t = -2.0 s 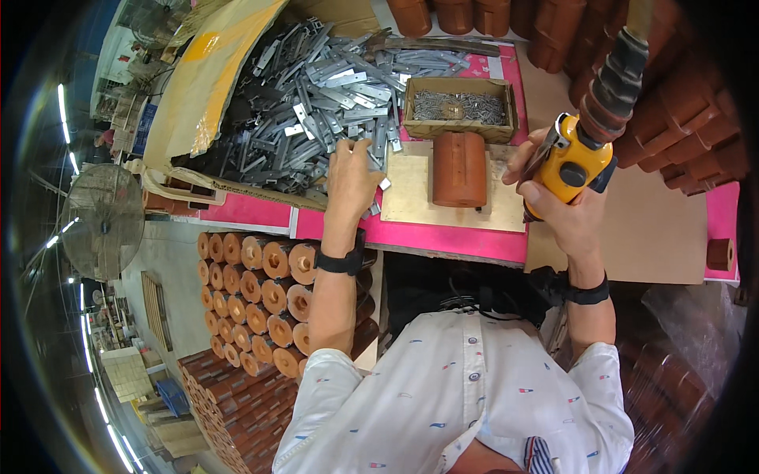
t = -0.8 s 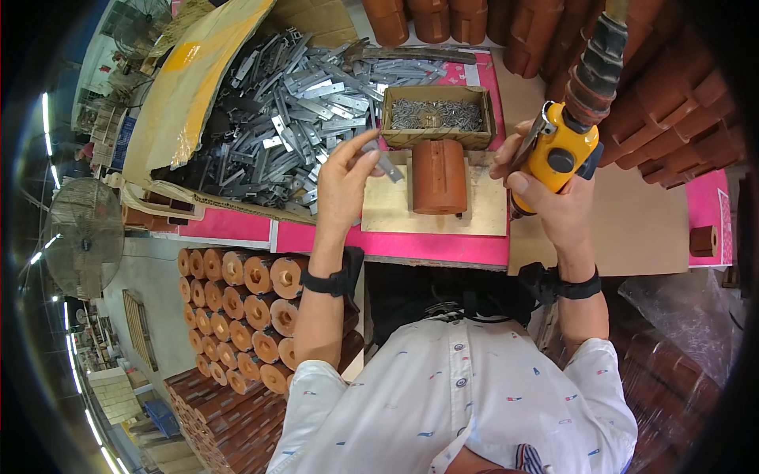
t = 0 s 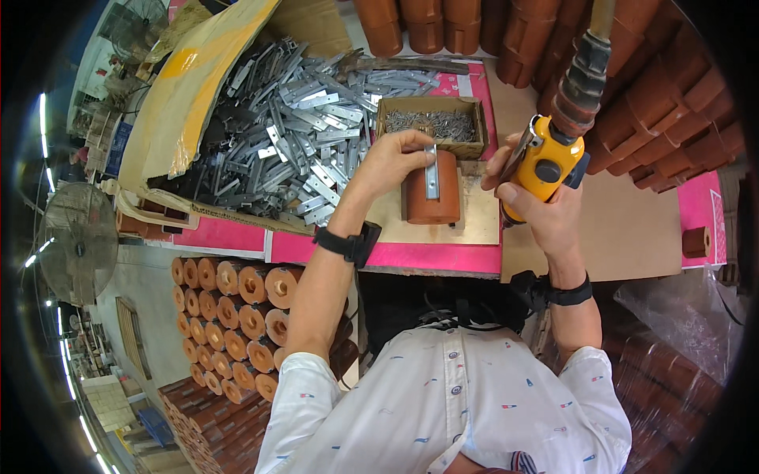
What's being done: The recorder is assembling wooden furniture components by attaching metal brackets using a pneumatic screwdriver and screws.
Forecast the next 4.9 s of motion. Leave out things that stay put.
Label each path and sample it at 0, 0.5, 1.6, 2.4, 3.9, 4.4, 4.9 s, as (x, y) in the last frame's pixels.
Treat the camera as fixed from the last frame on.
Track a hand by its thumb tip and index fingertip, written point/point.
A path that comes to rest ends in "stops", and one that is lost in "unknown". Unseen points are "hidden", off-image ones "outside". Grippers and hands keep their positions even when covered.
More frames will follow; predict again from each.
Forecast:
yellow pneumatic screwdriver: (546, 164) (546, 165) (555, 150) (478, 82) (429, 85) (433, 94) (446, 108)
left hand: (431, 157)/(432, 145) (408, 133)/(409, 115) (410, 120)/(415, 113) (434, 202)/(425, 163) (422, 190)/(422, 169) (442, 217)/(428, 157) (452, 226)/(428, 155)
right hand: (500, 189)/(506, 149) (499, 192)/(508, 139) (503, 173)/(514, 124) (421, 110)/(419, 77) (384, 123)/(408, 89) (387, 137)/(404, 100) (394, 142)/(399, 117)

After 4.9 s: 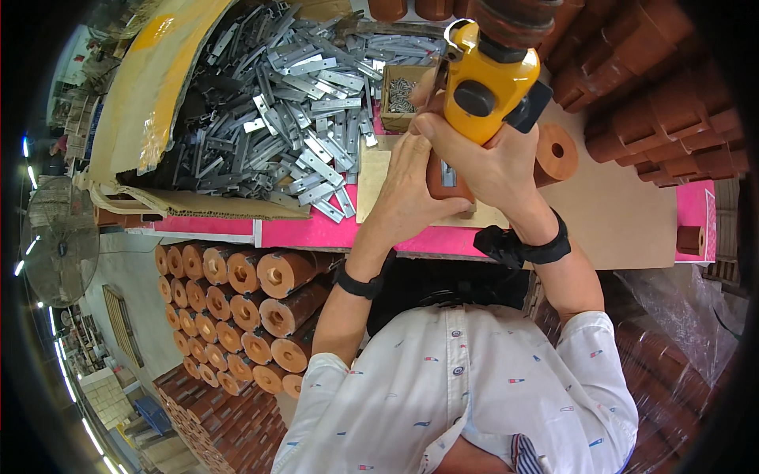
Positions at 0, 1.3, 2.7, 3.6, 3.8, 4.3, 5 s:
yellow pneumatic screwdriver: (486, 88) (565, 92) (546, 83) (522, 66) (523, 64) (480, 29) (452, 25)
left hand: (462, 209)/(438, 130) (429, 103)/(432, 99) (398, 190)/(398, 188) (438, 184)/(430, 156) (438, 183)/(430, 158) (435, 148)/(428, 127) (435, 139)/(432, 122)
right hand: (420, 121)/(428, 92) (511, 103)/(524, 61) (483, 106)/(487, 78) (447, 94)/(454, 72) (445, 94)/(452, 73) (415, 58)/(433, 31) (402, 63)/(433, 33)

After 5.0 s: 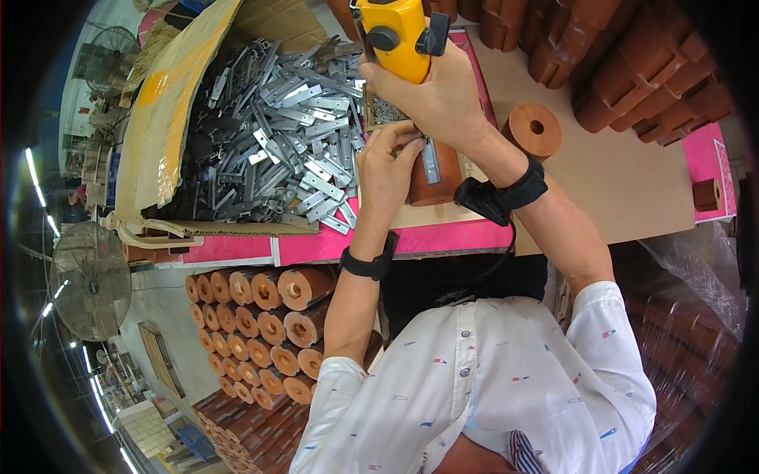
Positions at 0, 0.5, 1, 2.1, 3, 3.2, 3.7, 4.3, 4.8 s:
yellow pneumatic screwdriver: (395, 36) (390, 42) (396, 47) (405, 53) (509, 77) (529, 113) (515, 110) (507, 112) (513, 111)
left hand: (420, 143)/(414, 127) (419, 143)/(416, 128) (454, 207)/(411, 126) (456, 207)/(404, 128) (453, 203)/(415, 119) (454, 201)/(455, 138) (427, 206)/(415, 134) (419, 195)/(409, 124) (415, 113)/(412, 101)
right hand: (358, 81)/(382, 47) (360, 86)/(382, 53) (364, 96)/(379, 52) (369, 101)/(380, 62) (456, 104)/(462, 74) (489, 137)/(493, 108) (474, 141)/(480, 109) stops

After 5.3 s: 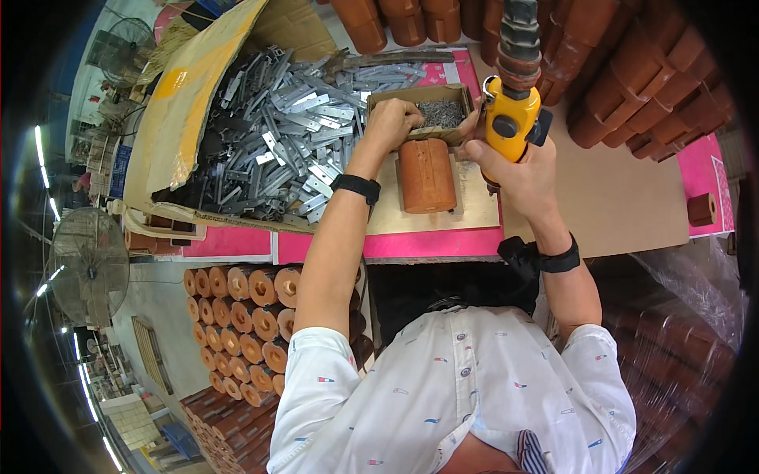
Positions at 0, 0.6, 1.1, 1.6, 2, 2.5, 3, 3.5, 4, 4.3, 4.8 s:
yellow pneumatic screwdriver: (510, 121) (503, 123) (504, 125) (498, 126) (496, 127) (494, 125) (501, 119) (504, 110) (475, 59) (447, 41) (442, 49)
flat metal bracket: hidden hidden (345, 109) (422, 138) (421, 142) (425, 167) stops
left hand: (420, 121)/(419, 117) (331, 134)/(335, 123) (348, 125)/(341, 103) (426, 140)/(420, 110) (428, 145)/(420, 122) (417, 153)/(412, 124) (428, 127)/(421, 119) (414, 99)/(411, 95) (409, 159)/(407, 145) (425, 170)/(418, 144) (429, 169)/(423, 145)
right hand: (469, 146)/(475, 118) (466, 146)/(473, 117) (465, 149)/(472, 120) (460, 148)/(465, 126) (457, 154)/(463, 126) (458, 148)/(461, 126) (460, 143)/(467, 115) (464, 134)/(471, 107) (436, 83)/(433, 70) (401, 69)/(399, 63) (397, 76)/(397, 66)

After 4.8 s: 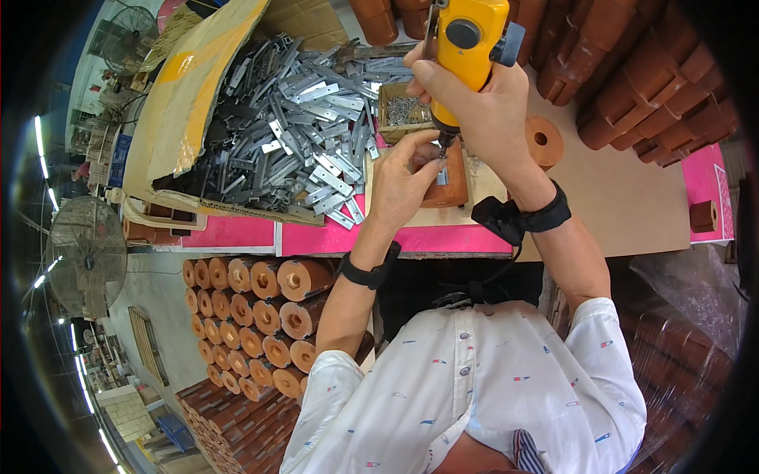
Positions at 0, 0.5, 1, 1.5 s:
yellow pneumatic screwdriver: (466, 43) (436, 34) (430, 41) (426, 50)
left hand: (442, 164)/(436, 139) (431, 147)/(427, 127) stops
right hand: (420, 66)/(419, 56) (395, 64)/(412, 41) (392, 74)/(412, 49) (389, 87)/(412, 56)

